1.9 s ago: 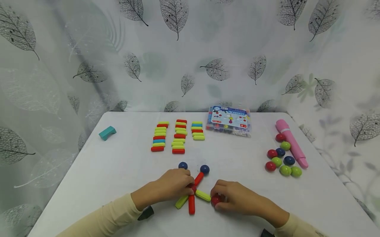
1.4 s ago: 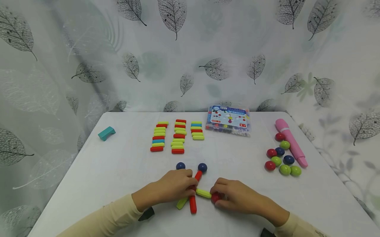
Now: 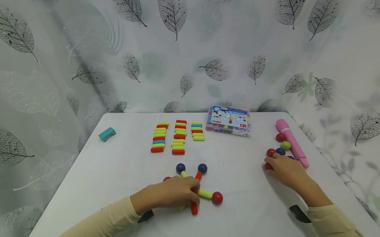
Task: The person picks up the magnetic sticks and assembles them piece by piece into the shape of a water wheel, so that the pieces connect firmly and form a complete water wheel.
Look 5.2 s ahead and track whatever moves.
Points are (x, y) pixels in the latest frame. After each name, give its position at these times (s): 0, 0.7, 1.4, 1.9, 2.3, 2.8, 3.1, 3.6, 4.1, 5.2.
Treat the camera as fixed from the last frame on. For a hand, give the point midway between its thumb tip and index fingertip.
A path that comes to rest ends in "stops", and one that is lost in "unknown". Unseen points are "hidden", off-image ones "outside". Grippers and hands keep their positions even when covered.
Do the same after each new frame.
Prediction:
red magnetic ball: (217, 197) (217, 197) (217, 197) (217, 197) (218, 194) (217, 190) stops
red magnetic ball: (269, 167) (268, 167) (219, 208) (214, 209) (210, 210) (206, 211) (205, 211) (216, 187) (233, 165) (240, 161)
left hand: (197, 206) (197, 209) (199, 207) (199, 207) (199, 205) (200, 201) (200, 201) (200, 201) (199, 198) (198, 196)
right hand: (268, 170) (268, 172) (220, 210) (203, 230) (204, 224) (206, 215) (206, 215) (216, 191) (233, 169) (241, 162)

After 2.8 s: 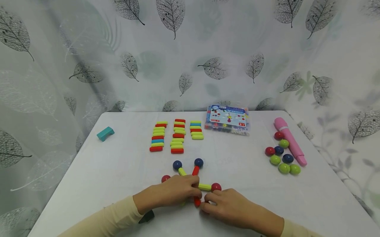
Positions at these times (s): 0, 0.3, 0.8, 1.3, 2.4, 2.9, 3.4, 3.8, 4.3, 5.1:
red magnetic ball: (205, 210) (205, 209) (215, 186) (232, 164) (239, 159) (238, 159) (232, 163) stops
right hand: (206, 214) (205, 214) (215, 190) (232, 167) (239, 161) (239, 159) (235, 160) stops

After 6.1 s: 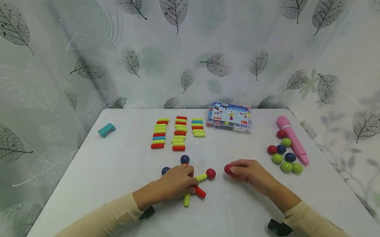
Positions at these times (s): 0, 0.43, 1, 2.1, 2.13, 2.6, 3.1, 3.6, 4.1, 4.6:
red magnetic ball: (211, 174) (209, 172) (203, 166) (201, 164) (201, 164) (201, 164) (201, 164) (201, 164) (194, 163) (188, 162)
red magnetic ball: (229, 169) (222, 177) (215, 185) (213, 185) (213, 185) (213, 185) (213, 185) (213, 185) (211, 179) (209, 175)
red magnetic ball: (272, 150) (272, 150) (272, 150) (272, 150) (272, 150) (272, 150) (272, 150) (268, 148) (260, 145) (246, 152)
right hand: (231, 167) (224, 175) (216, 183) (218, 178) (219, 177) (255, 145) (270, 145) (267, 147) (260, 144) (248, 149)

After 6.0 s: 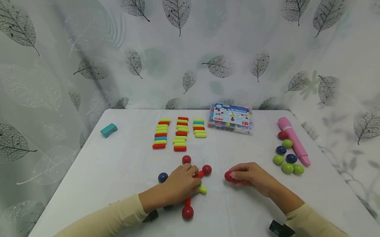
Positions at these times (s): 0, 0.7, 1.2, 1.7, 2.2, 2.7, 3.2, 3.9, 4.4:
red magnetic ball: (230, 176) (212, 185) (212, 186) stops
yellow magnetic stick: (201, 136) (201, 136) (201, 136) (201, 136) (201, 136) (201, 136) (200, 136) (200, 138) (201, 147)
left hand: (202, 190) (201, 185) (192, 182) (175, 181) (174, 179) (178, 185) stops
right hand: (231, 173) (213, 182) (213, 185) (213, 185) (214, 174) (205, 139) (201, 139) (202, 139) (202, 148)

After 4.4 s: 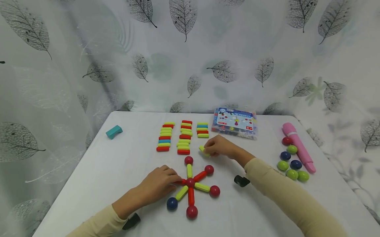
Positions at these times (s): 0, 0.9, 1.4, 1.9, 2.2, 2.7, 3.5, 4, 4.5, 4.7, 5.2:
yellow magnetic stick: (204, 151) (200, 165) stops
yellow magnetic stick: (203, 136) (203, 136) (203, 136) (203, 136) (202, 136) (203, 137) (217, 158) (217, 178) (214, 182) stops
right hand: (205, 151) (201, 164) (201, 156) (203, 137) (203, 138) (206, 138) (218, 157) (218, 176) (215, 180) stops

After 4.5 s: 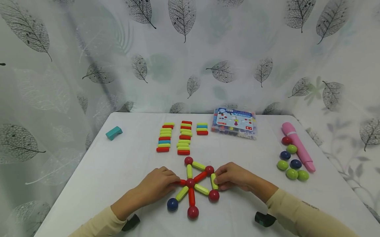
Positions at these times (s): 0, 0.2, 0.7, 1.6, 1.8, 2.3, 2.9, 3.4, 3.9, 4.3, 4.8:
red magnetic ball: (189, 161) (189, 161) (189, 161) (189, 161) (189, 161) (189, 161) (198, 161) (211, 170) stops
red magnetic ball: (210, 170) (210, 170) (210, 170) (210, 170) (210, 170) (209, 169) (216, 176) (217, 195) stops
red magnetic ball: (214, 196) (214, 196) (214, 196) (214, 196) (214, 196) (214, 196) (210, 203) (196, 213) stops
yellow magnetic stick: (199, 166) (199, 166) (199, 166) (199, 166) (199, 166) (199, 166) (207, 169) (214, 182) stops
yellow magnetic stick: (214, 182) (213, 182) (212, 182) (211, 182) (211, 182) (211, 182) (213, 189) (208, 204) stops
right hand: (215, 180) (214, 180) (212, 180) (216, 168) (213, 168) (209, 169) (217, 177) (221, 191) (219, 151) (212, 138) (204, 132)

